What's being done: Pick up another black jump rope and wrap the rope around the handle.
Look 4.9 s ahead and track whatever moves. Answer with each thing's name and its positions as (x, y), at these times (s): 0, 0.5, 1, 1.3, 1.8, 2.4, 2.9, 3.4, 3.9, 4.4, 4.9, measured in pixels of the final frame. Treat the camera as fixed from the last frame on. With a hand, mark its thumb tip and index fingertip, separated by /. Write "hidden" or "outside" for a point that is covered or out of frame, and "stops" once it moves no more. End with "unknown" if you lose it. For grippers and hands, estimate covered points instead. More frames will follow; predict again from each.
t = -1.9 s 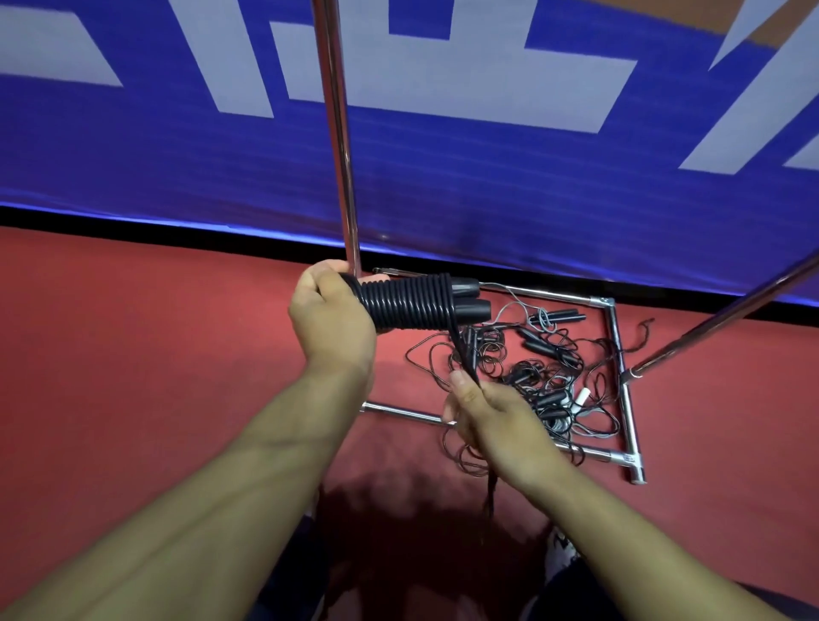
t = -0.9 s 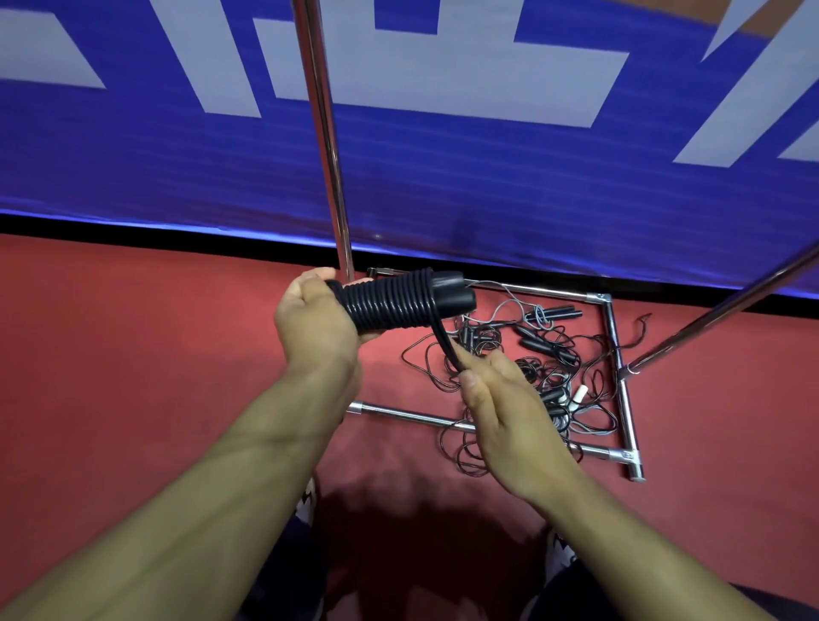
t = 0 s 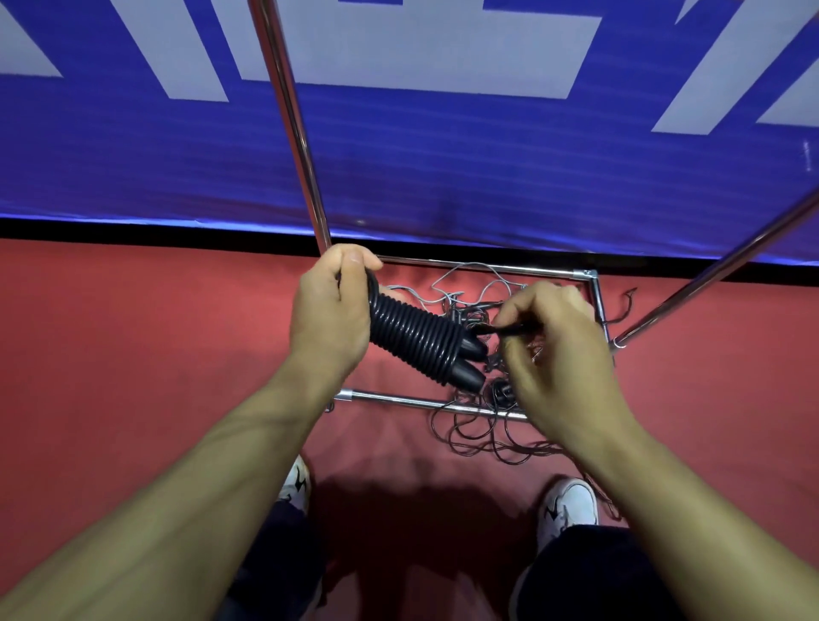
black jump rope with thick handles: (417, 339) (413, 327) (399, 311) (395, 314) (409, 320) (401, 315) (441, 367) (413, 327) (414, 331) (411, 325) (407, 328)
left hand: (356, 250)/(386, 262) (328, 257)/(361, 248) (311, 255)/(344, 247) (303, 259)/(337, 252) (320, 257)/(353, 253) (308, 252)/(337, 253) (392, 281)/(415, 290) (339, 264)/(363, 266) (339, 265)/(365, 267) (326, 263)/(355, 264) (324, 268)/(351, 266)
right hand: (510, 333)/(498, 330) (445, 364)/(467, 351) (451, 325)/(408, 364) (435, 347)/(416, 373) (455, 313)/(436, 344) (464, 308)/(477, 332) (507, 287)/(511, 307) (418, 352)/(403, 385) (406, 387)/(423, 423) (410, 385)/(389, 383) (407, 378)/(397, 399)

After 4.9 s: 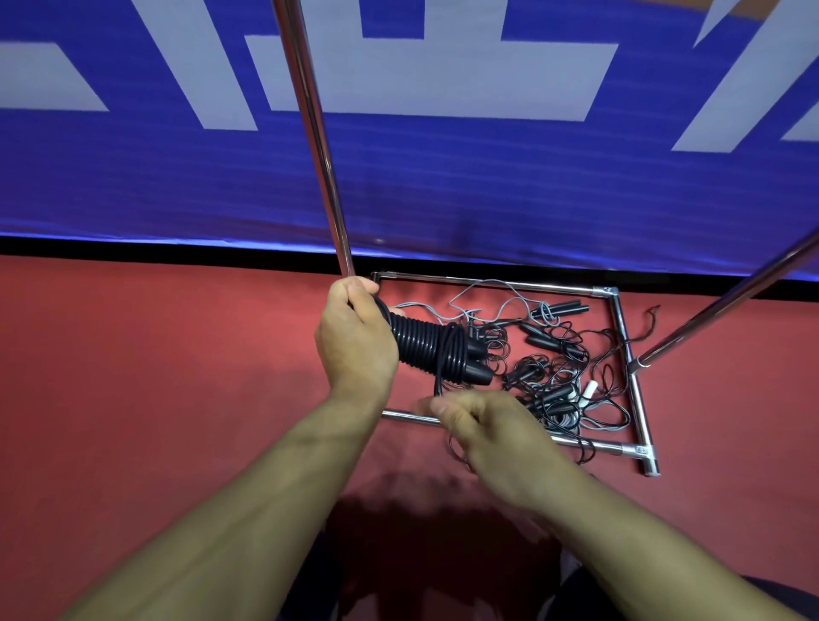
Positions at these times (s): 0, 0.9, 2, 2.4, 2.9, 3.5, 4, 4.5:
black jump rope with thick handles: (429, 347) (471, 414) (444, 376) (453, 379) (447, 391) (444, 389) (458, 351) (422, 407)
left hand: (348, 288)/(374, 287) (441, 297)/(460, 310) (448, 286)/(456, 276) (461, 287)/(470, 279) (466, 306)/(473, 294) (481, 315)/(479, 302) (493, 351)/(480, 314) (468, 357)/(470, 339)
right hand: (429, 398)/(418, 419) (454, 404)/(440, 400) (472, 345)/(470, 333) (501, 316)/(479, 304) (472, 337)/(441, 312) (472, 333)/(465, 328) (463, 329)/(470, 334) (473, 339)/(475, 367)

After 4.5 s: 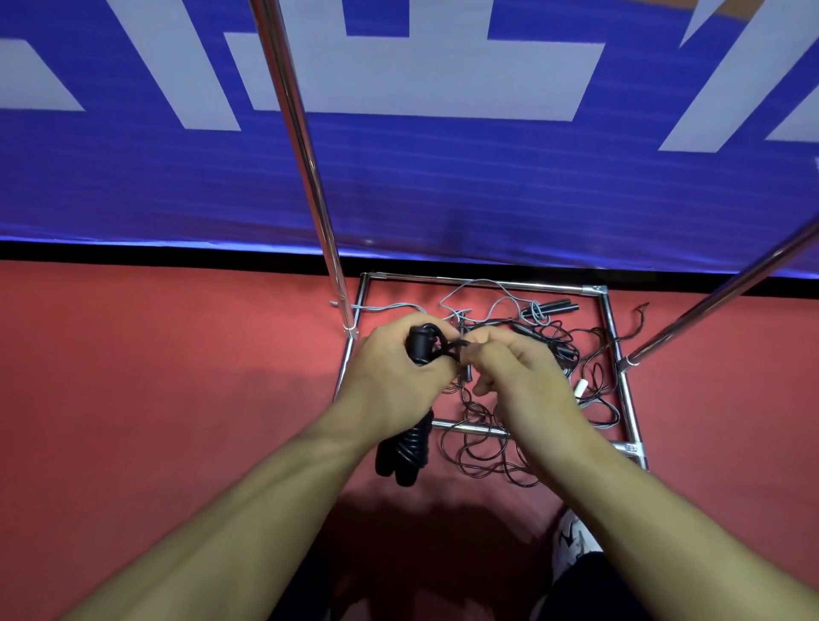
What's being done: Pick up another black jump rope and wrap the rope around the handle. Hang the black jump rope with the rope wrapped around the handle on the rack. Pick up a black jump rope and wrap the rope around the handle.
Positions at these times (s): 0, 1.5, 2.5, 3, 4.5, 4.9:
black jump rope with thick handles: (409, 416) (604, 192) outside outside hidden hidden

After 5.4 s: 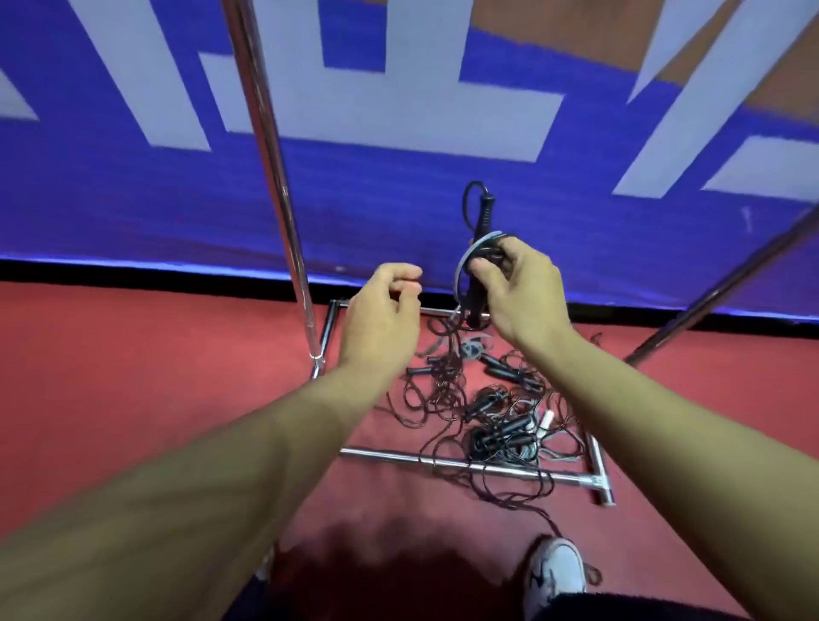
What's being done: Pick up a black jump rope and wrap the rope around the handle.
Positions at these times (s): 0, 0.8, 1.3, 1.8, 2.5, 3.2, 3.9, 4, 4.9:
black jump rope with slim handles: (480, 262) (490, 319) (536, 191) (431, 440) (449, 433) (461, 408) (443, 388) (438, 392) (447, 372)
gray jump rope with black handles: (471, 346) (398, 398) (405, 440) stops
left hand: (409, 286)/(420, 272) (384, 197)/(383, 176) (473, 106)/(556, 120) (376, 332)/(427, 361) (425, 324)/(461, 311) (388, 301)/(364, 351) (402, 347)/(420, 375) (428, 353)/(441, 414) (426, 346)/(443, 334)
right hand: (475, 260)/(473, 261) (482, 319)/(484, 317) (515, 181)/(504, 158) (440, 427)/(418, 422) (448, 385)/(437, 396) (468, 414)/(458, 414) (466, 390)/(432, 369) (455, 397)/(420, 374) (502, 343)/(501, 346)

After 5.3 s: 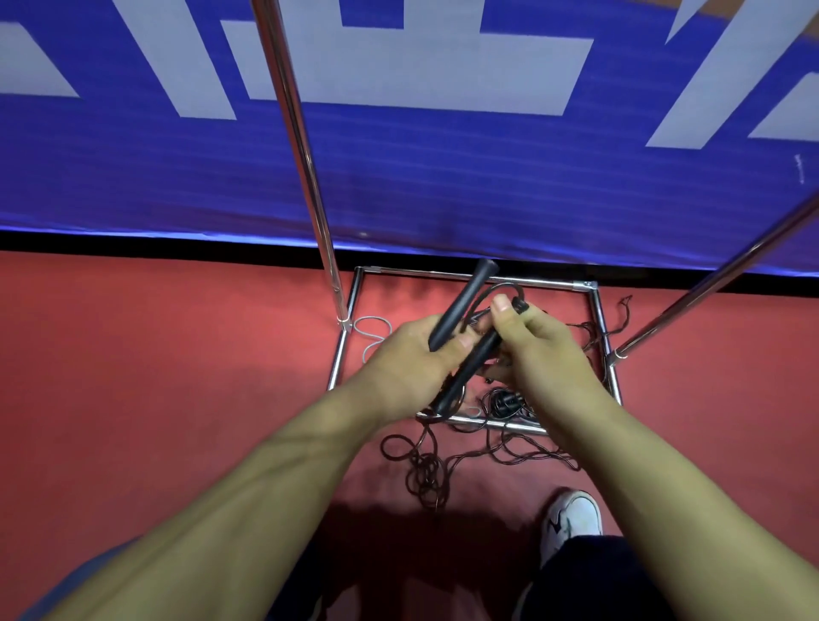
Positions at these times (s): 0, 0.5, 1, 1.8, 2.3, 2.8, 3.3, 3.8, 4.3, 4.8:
black jump rope with slim handles: (470, 339) (477, 296) (445, 292) (460, 327) (467, 322) (329, 329) (321, 354) (422, 359) (401, 392) (423, 393)
left hand: (472, 336)/(479, 344) (448, 297)/(465, 304) (446, 279)/(474, 279) (453, 350)/(436, 285) (448, 310)/(459, 308) (289, 217)/(305, 212) (342, 262)/(363, 278) (456, 336)/(468, 356) (444, 326)/(421, 363) (416, 345)/(430, 362)
right hand: (490, 295)/(479, 334) (517, 335)/(484, 266) (449, 342)/(469, 342) (494, 300)/(475, 338) (485, 362)/(476, 352) (541, 289)/(536, 308) (590, 267)/(586, 222) (478, 365)/(475, 361) (501, 300)/(505, 321) (476, 326)/(473, 333)

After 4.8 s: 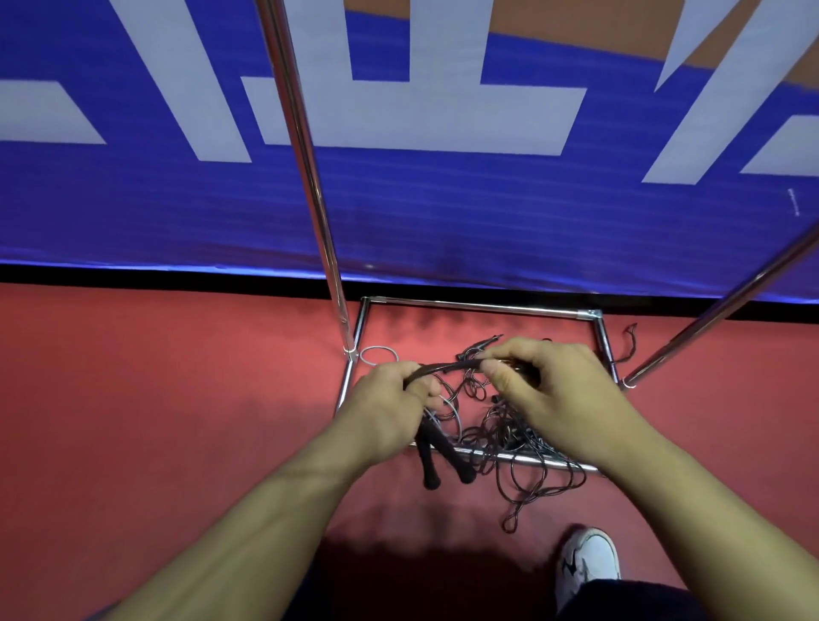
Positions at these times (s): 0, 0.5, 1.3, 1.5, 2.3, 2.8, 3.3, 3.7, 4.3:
black jump rope with slim handles: (433, 429) (468, 357) (484, 353) (483, 342) (466, 415) (438, 355) (444, 333) (449, 336) (454, 332)
left hand: (424, 379)/(439, 397) (418, 339)/(435, 336) (418, 311)/(431, 358) (407, 299)/(431, 361) (429, 357)/(396, 402) (378, 298)/(385, 347) (368, 289)/(394, 340) (374, 291)/(398, 343) (373, 296)/(405, 343)
right hand: (484, 362)/(481, 368) (440, 354)/(461, 396) (464, 343)/(478, 393) (452, 349)/(451, 386) (520, 368)/(510, 358) (453, 399)/(458, 373) (466, 342)/(474, 366) (454, 344)/(457, 388) (465, 354)/(457, 360)

